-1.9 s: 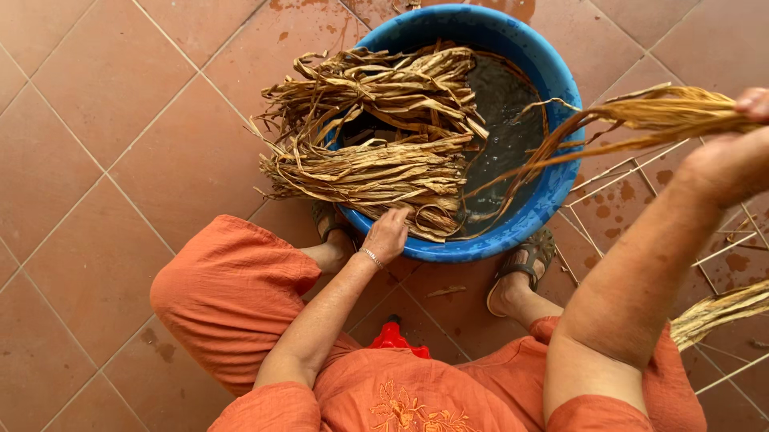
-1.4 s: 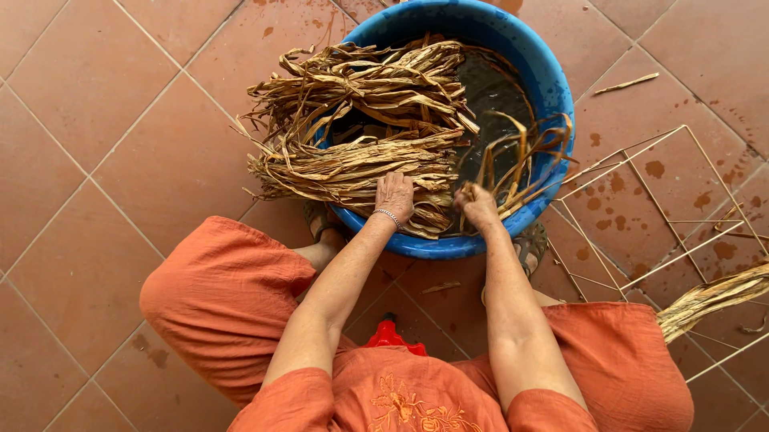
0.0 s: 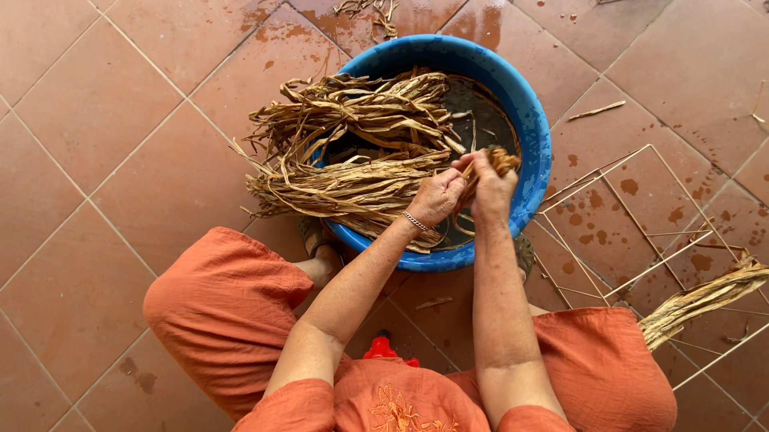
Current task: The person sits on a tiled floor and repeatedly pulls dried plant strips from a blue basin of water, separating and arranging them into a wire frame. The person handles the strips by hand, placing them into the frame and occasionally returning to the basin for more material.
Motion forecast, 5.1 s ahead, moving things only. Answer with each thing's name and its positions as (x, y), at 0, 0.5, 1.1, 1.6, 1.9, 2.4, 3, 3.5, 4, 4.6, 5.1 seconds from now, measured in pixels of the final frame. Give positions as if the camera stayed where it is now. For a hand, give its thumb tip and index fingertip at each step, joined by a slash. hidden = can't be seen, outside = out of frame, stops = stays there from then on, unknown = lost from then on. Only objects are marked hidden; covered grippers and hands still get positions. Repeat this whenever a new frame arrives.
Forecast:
thick bunch of wet tan plant strips: (483, 174) (532, 158) (561, 132) (491, 185) (492, 153) (540, 122) (547, 140) outside (677, 289) (685, 281) (685, 281)
left hand: (460, 181)/(463, 184) (439, 232)/(437, 239) (415, 247)/(418, 226) (440, 251)/(442, 245) (470, 209)/(452, 163) (493, 190)/(492, 161) (455, 188)/(453, 176) (631, 119)/(676, 65) (520, 211)/(538, 193) (413, 211)/(418, 199) (404, 213)/(408, 209)
right hand: (483, 149)/(474, 154) (621, 122)/(609, 128) (634, 101)/(617, 108) (458, 207)/(461, 205) (489, 137)/(487, 143) (598, 26)/(572, 47) (620, 71)/(614, 86) outside (583, 308)/(597, 309) (589, 334)/(612, 320) (511, 191)/(521, 172)

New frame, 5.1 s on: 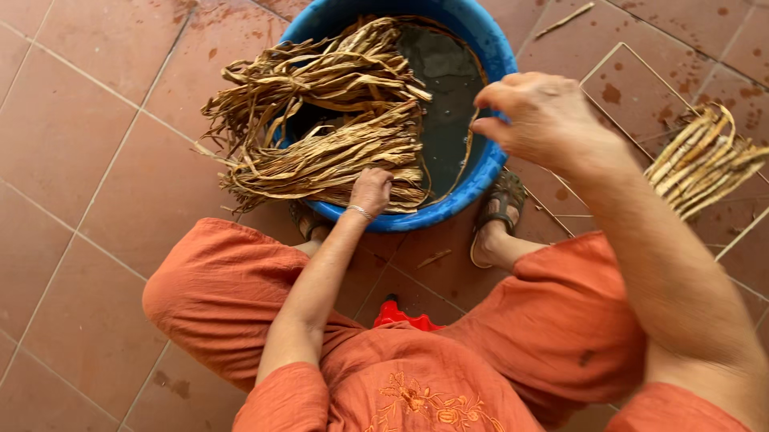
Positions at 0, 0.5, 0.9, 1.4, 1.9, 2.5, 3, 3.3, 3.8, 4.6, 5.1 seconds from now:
thin bunch of wet brown plant strips: hidden hidden (436, 150) (436, 143) (486, 157) (517, 134) (520, 94) (474, 152) (444, 141) (479, 141) (515, 122)
left hand: (388, 177)/(391, 172) (394, 161)/(392, 154) (422, 158)/(421, 157) (432, 153)/(432, 153) (471, 174)/(465, 180) (402, 206)/(397, 209) (408, 207)/(409, 198) (416, 183)/(414, 179) (437, 139)/(445, 152) (468, 155)/(465, 163) (458, 174)/(456, 182)
right hand: (482, 128)/(489, 105) (431, 163)/(427, 167) (442, 143)/(436, 141) (439, 142)/(429, 141) (530, 98)/(517, 104) (650, 42)/(636, 42) (590, 38)/(576, 34) (488, 109)/(483, 112) (442, 125)/(425, 129) (510, 91)/(498, 97) (595, 53)/(588, 49)

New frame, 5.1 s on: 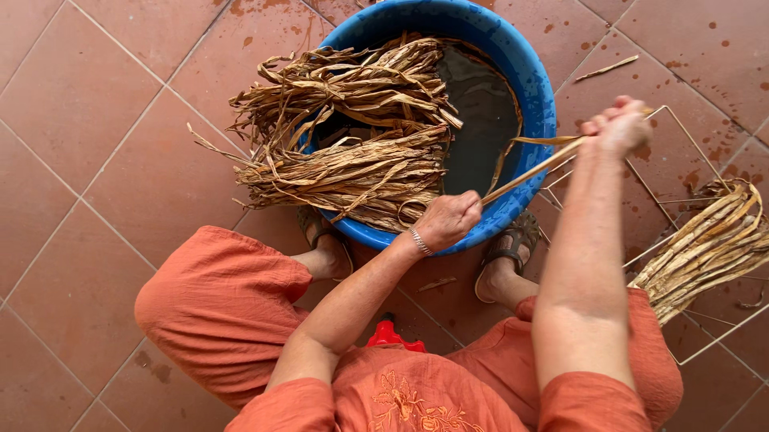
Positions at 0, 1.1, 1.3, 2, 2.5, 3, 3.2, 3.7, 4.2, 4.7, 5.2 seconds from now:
thin bunch of wet brown plant strips: (541, 162) (477, 190) (458, 191) (456, 188) (487, 188) (546, 166) (566, 159) (493, 179) (467, 184) (489, 161) (514, 176)
left hand: (476, 206)/(473, 212) (403, 187)/(400, 169) (412, 188)/(416, 175) (447, 168)/(448, 169) (464, 209)/(460, 216) (417, 228)/(413, 235) (399, 224)/(398, 222) (409, 177)/(412, 171) (442, 178)/(441, 182) (472, 165)/(470, 163) (467, 210)/(461, 213)
right hand: (631, 106)/(624, 100) (483, 140)/(472, 145) (454, 159)/(449, 163) (449, 161)/(440, 163) (540, 135)/(527, 140) (650, 129)/(634, 127) (709, 124)/(685, 120) (505, 138)/(495, 144) (458, 161)/(455, 164) (476, 152)/(469, 154) (588, 134)/(573, 135)

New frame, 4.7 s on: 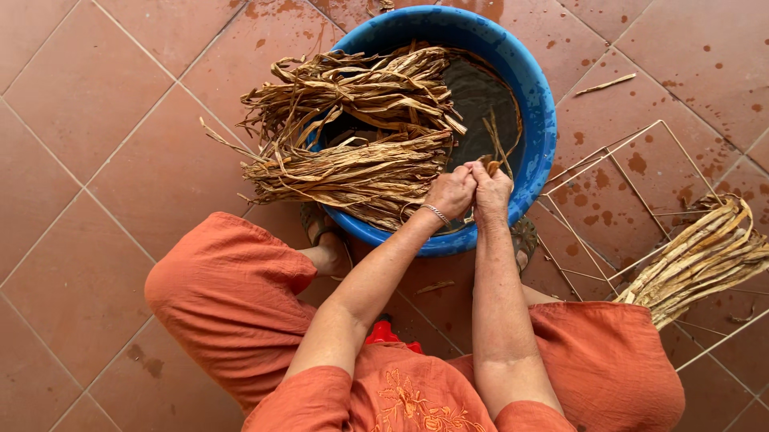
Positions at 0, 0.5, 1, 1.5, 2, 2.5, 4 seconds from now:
thin bunch of wet brown plant strips: (490, 168) (514, 184) (557, 167) (545, 149) (484, 197) (486, 173) (561, 160)
left hand: (473, 171)/(471, 170) (467, 215)/(461, 218) (417, 232)/(413, 234) (400, 202)/(405, 191) (423, 182)/(420, 182) (468, 172)/(471, 180) (433, 231)/(428, 237)
right hand: (478, 159)/(471, 161) (587, 146)/(572, 147) (670, 136)/(646, 136) (605, 115)/(585, 120) (469, 176)/(471, 175) (478, 157)/(464, 160) (649, 131)/(636, 126)

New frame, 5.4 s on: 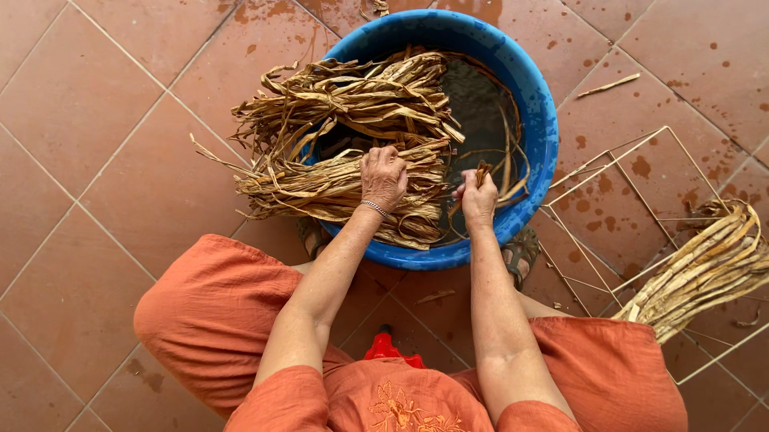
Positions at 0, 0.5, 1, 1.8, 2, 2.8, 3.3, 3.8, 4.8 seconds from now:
thin bunch of wet brown plant strips: (487, 190) (479, 179) (488, 178) (551, 179) (560, 176) (538, 142) (483, 193) (472, 195) (496, 192)
left hand: (404, 168)/(403, 165) (446, 181)/(445, 180) (483, 186)/(476, 192) (451, 243)/(447, 250) (432, 250)/(426, 257) (459, 239)/(457, 221) (414, 209)/(409, 200) (439, 203)/(437, 199) (463, 223)/(458, 228)
right hand: (468, 170)/(464, 174) (460, 169)/(455, 170) (499, 160)/(488, 162) (616, 141)/(615, 137) (653, 134)/(652, 129) (562, 113)/(559, 112) (468, 181)/(466, 180) (460, 176)/(462, 180) (537, 150)/(527, 156)

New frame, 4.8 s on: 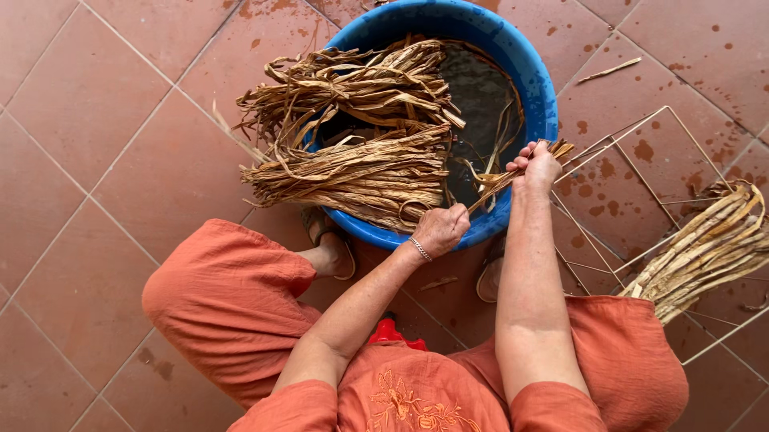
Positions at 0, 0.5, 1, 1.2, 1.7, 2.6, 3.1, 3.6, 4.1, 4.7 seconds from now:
thin bunch of wet brown plant strips: (499, 180) (561, 158) (607, 125) (534, 127) (494, 181) (475, 170) (486, 180) (546, 162) (587, 127) (489, 163)
left hand: (466, 211)/(461, 216) (431, 226)/(427, 233) (412, 238)/(413, 221) (408, 195)/(409, 185) (412, 170)/(410, 171) (457, 164)/(459, 178) (466, 203)/(464, 214) (448, 229)/(444, 241) (409, 223)/(407, 229) (464, 234)/(463, 219)
right hand: (539, 138)/(529, 143) (659, 115)/(653, 116) (722, 58)/(720, 66) (569, 88)/(574, 82) (462, 170)/(468, 167) (459, 161)/(452, 160) (511, 147)/(505, 149) (607, 119)/(600, 120) (745, 67)/(722, 66) (473, 161)/(476, 160)

